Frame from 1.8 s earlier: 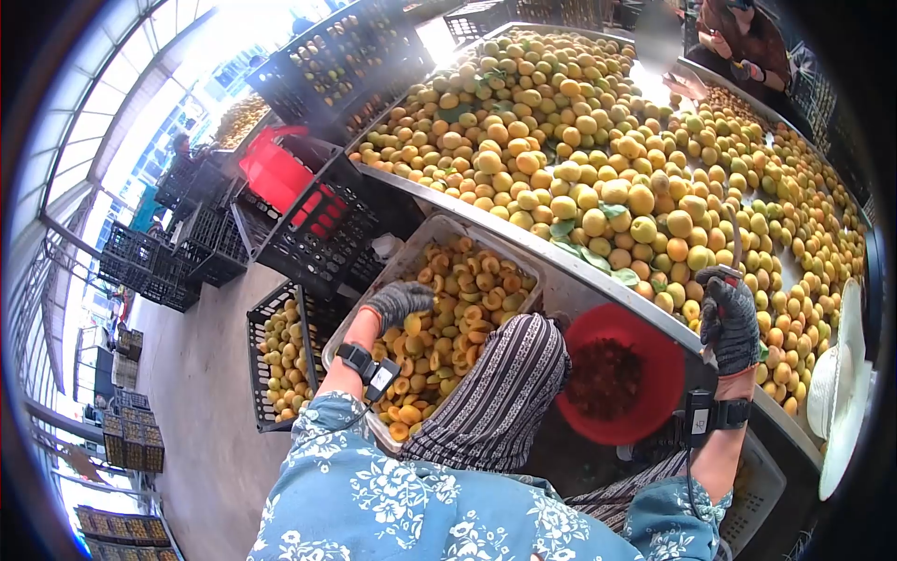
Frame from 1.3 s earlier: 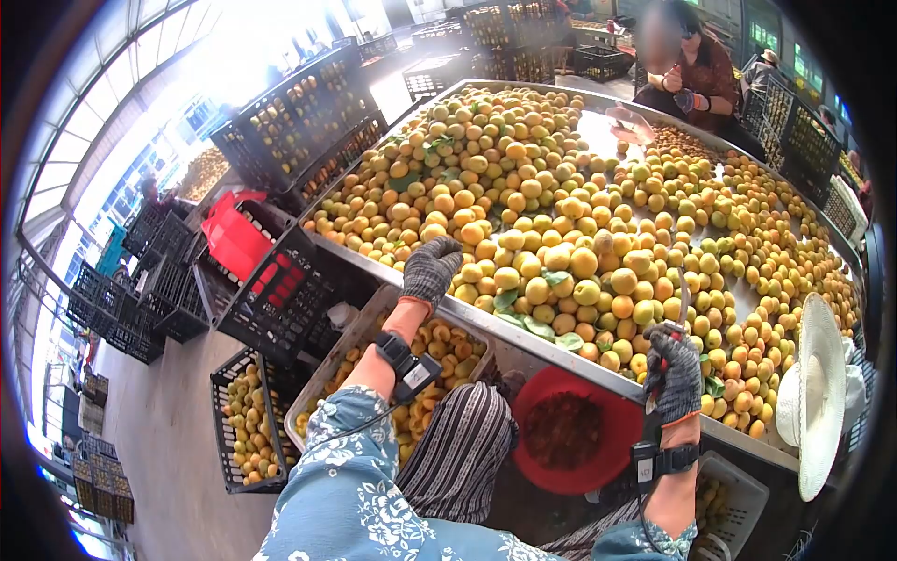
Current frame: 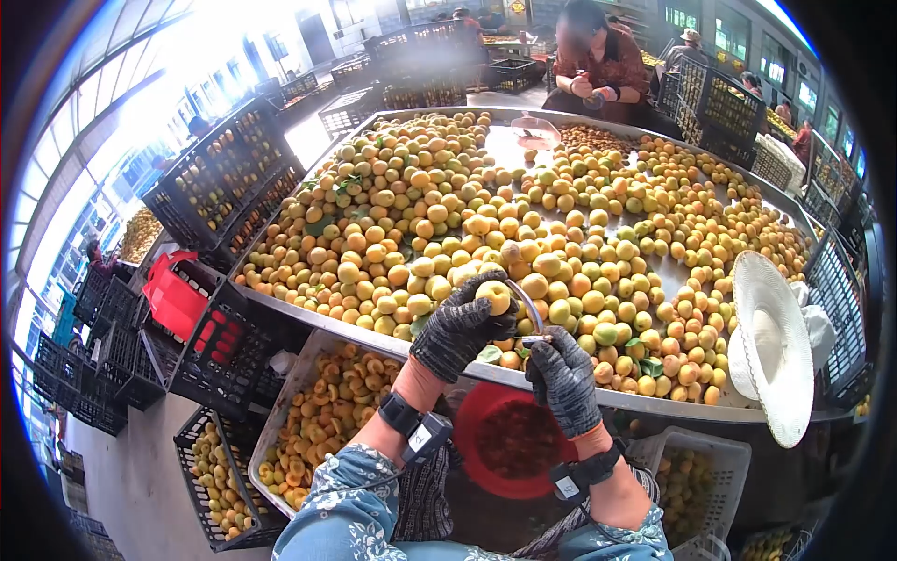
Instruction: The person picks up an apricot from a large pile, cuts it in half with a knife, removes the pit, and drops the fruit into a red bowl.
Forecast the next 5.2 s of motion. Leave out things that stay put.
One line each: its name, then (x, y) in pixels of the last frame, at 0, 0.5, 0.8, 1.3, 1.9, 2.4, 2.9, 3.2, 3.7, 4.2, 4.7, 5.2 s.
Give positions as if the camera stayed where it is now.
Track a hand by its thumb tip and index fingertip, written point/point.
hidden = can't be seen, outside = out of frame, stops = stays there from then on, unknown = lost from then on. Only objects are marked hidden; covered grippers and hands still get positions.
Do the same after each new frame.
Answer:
curved knife with red handle: (535, 325) (540, 324) (530, 325) (530, 329) (533, 324) (533, 323) (531, 323) (534, 334) (531, 336) (529, 340) (580, 316) (614, 311)
yellow-orange apricot: (492, 297) (519, 313) (516, 317) (515, 320) (524, 321) (529, 321) (529, 325) (518, 319) (520, 324) (524, 327) (510, 321) (547, 340)
left hand: (486, 301)/(501, 280) (532, 329)/(532, 295) (521, 320)/(533, 308) (522, 318)/(527, 311) (527, 312)/(537, 313) (518, 309)/(532, 315) (517, 311)/(530, 315) (515, 305)/(525, 305) (512, 303)/(521, 307) (517, 306)/(525, 310) (505, 299)/(514, 310) (527, 327)/(550, 333)
right hand: (539, 341)/(530, 346) (539, 346)/(540, 342) (528, 348)/(534, 327) (530, 350)/(528, 342) (531, 349)/(537, 341) (531, 348)/(534, 341) (528, 350)/(531, 344) (528, 353)/(533, 347) (527, 355)/(535, 348) (520, 353)/(521, 343) (554, 339)/(559, 331) (577, 345)/(574, 328)

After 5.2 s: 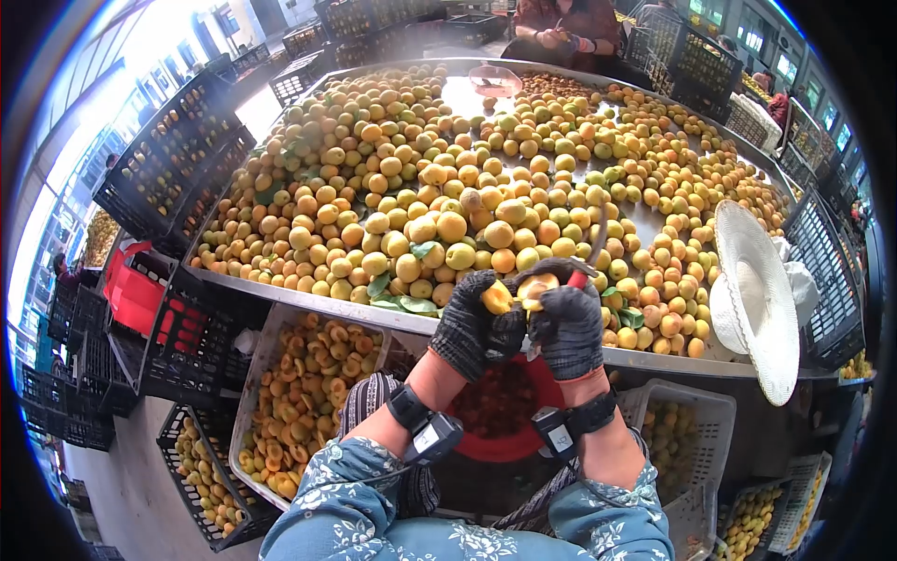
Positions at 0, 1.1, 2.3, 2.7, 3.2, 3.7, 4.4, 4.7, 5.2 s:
curved knife with red handle: (590, 258) (640, 246) (619, 258) (614, 258) (571, 255) (530, 278) (531, 279) (536, 279) (541, 267)
yellow-orange apricot: (516, 293) (533, 321) (537, 331) (542, 337) (523, 315) (506, 314) hidden hidden hidden
yellow apricot: (408, 268) (408, 268) (408, 268) (408, 268) (408, 268) (408, 268) (408, 268) (408, 263) (455, 242)
left hand: (493, 279)/(519, 285) (549, 349)/(551, 307) (562, 359)/(554, 321) (545, 341)/(544, 316) (541, 325)/(525, 300) (519, 327)/(500, 301) (362, 307)/(350, 286) (421, 277)/(392, 247) (465, 262)/(454, 224)
right hand: (550, 297)/(545, 278) (606, 251)/(599, 249) (573, 263)/(574, 268) (587, 256)/(577, 269) (544, 271)/(547, 275) (513, 320)/(517, 296) (515, 306)/(518, 303) (519, 311)/(523, 302) (524, 295)/(536, 285)

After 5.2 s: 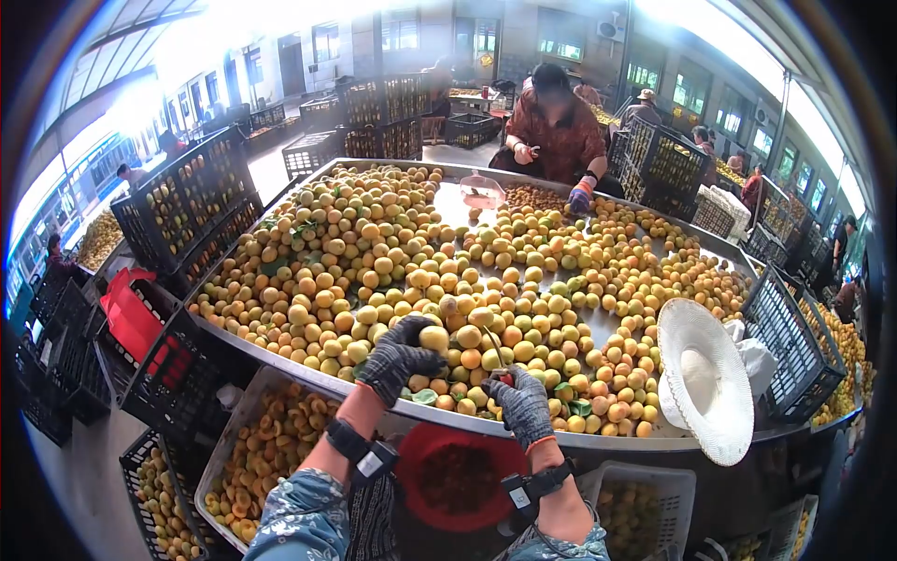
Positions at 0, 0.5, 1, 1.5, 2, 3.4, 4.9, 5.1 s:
curved knife with red handle: (500, 363) (490, 361) (472, 367) (463, 368) (447, 369) (458, 367) (468, 373) (468, 375)
yellow apricot: (433, 339) (461, 351) (447, 348) (431, 351) (427, 354) (442, 366) (457, 361) (454, 358)
left hand: (440, 356)/(434, 325) (462, 359)/(466, 334) (441, 353)/(456, 330) (429, 356)/(441, 336) (434, 360)/(444, 339) (441, 367)/(463, 355) (447, 348)/(457, 348) (444, 346)/(455, 344)
right hand: (485, 385)/(496, 378) (491, 375)/(486, 382) (474, 381)/(469, 383) (463, 384)/(459, 391) (445, 386)/(446, 388) (456, 386)/(451, 389) (461, 389)/(458, 390) (458, 388)/(459, 388)

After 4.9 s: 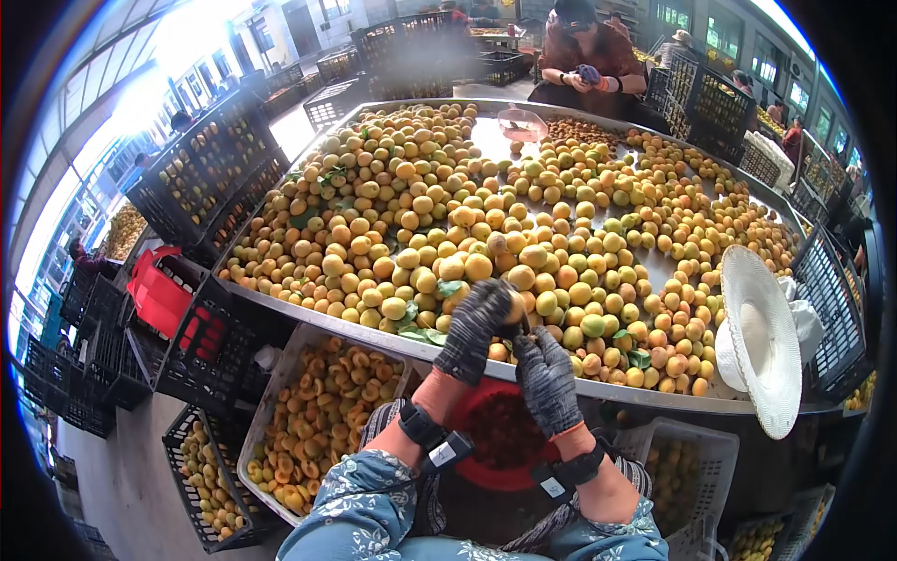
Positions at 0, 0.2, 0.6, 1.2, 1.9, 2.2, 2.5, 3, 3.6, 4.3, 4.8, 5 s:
curved knife with red handle: (524, 321) (524, 324) (521, 313) (519, 325) (528, 313) (528, 320) (520, 317) (516, 324) (553, 325) (556, 310) (615, 296) (581, 304)
yellow apricot: (512, 307) (507, 304) (520, 311) (515, 316) (522, 310) (513, 309) (508, 306) (507, 314) (483, 297) (533, 344) (544, 336) (534, 346)
left hand: (500, 293)/(511, 293) (497, 291)/(508, 288) (515, 303)/(523, 292) (505, 308)/(509, 298) (508, 296)/(523, 299) (513, 304)/(515, 298) (496, 284)/(521, 292) (499, 297)/(510, 299) (473, 279)/(490, 286) (542, 335)/(551, 339) (547, 347)/(549, 332) (534, 320)/(541, 317)
right hand: (517, 340)/(513, 341) (513, 339)/(514, 338) (522, 337)/(525, 331) (515, 344)/(524, 339) (522, 333)/(517, 329) (522, 347)/(515, 335) (516, 342)/(524, 330) (506, 343)/(505, 334) (535, 341)/(537, 338) (528, 364)/(537, 322) (588, 348)/(584, 317) (546, 349)/(547, 312)

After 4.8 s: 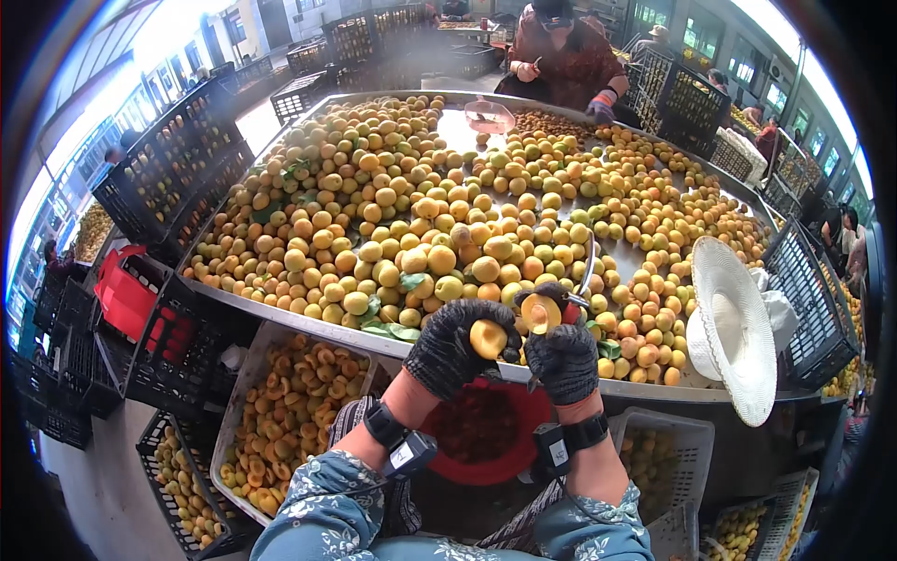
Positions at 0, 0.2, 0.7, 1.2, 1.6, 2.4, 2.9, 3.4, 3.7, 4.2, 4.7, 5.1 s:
curved knife with red handle: (583, 286) (547, 294) (611, 280) (630, 280) (619, 286) (590, 286) (592, 285) (597, 297) (536, 312) (556, 309) (608, 296) (587, 293)
yellow apricot: (510, 328) (499, 338) (512, 338) (534, 354) (533, 356) (521, 362) (523, 363) (523, 362) (501, 340) (493, 346) (320, 370) hidden
left hand: (513, 339)/(515, 324) (499, 312)/(507, 308) (526, 357)/(526, 320) (544, 371)/(541, 344) (551, 373)/(544, 346) (541, 381)/(540, 352) (540, 379)/(529, 351) (542, 388)/(537, 344) (525, 365)/(528, 337) (490, 305)/(516, 317) (334, 381)/(329, 361) outside
right hand: (557, 340)/(551, 308) (512, 341)/(512, 303) (589, 281)/(573, 277) (603, 276)/(592, 287) (578, 288)/(575, 289) (552, 297)/(550, 299) (566, 291)/(560, 302) (594, 290)/(577, 296) (514, 331)/(513, 315) (520, 337)/(515, 330) (581, 310)/(573, 301) (559, 303)/(551, 298)

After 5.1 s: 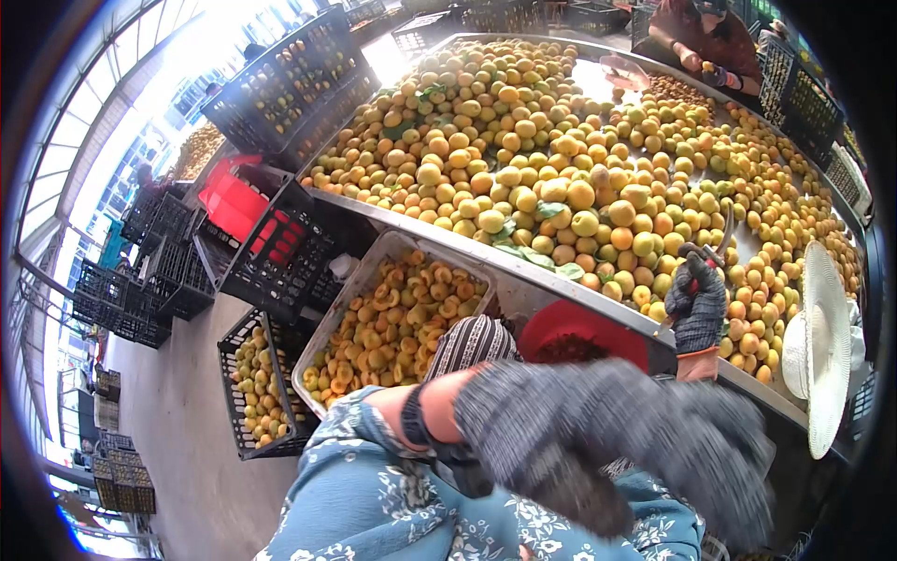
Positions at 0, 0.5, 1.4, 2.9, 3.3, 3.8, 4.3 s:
curved knife with red handle: (719, 252) (728, 256) (727, 254) (670, 245) (678, 255) (655, 239) (632, 250)
yellow-green apricot: (491, 220) (491, 220) (494, 220) (633, 261) (625, 236) (613, 220) (611, 219)
left hand: (625, 534)/(699, 513) (691, 476)/(731, 428) (496, 227)/(489, 200) (648, 285)/(633, 243) (647, 267)/(630, 224) (611, 217)/(624, 205) (616, 230)/(626, 196)
right hand: (693, 256)/(685, 250) (704, 259)/(693, 250) (703, 257)/(699, 253) (658, 254)/(657, 261) (673, 270)/(677, 272) (659, 255)/(652, 259) (634, 268)/(628, 272)

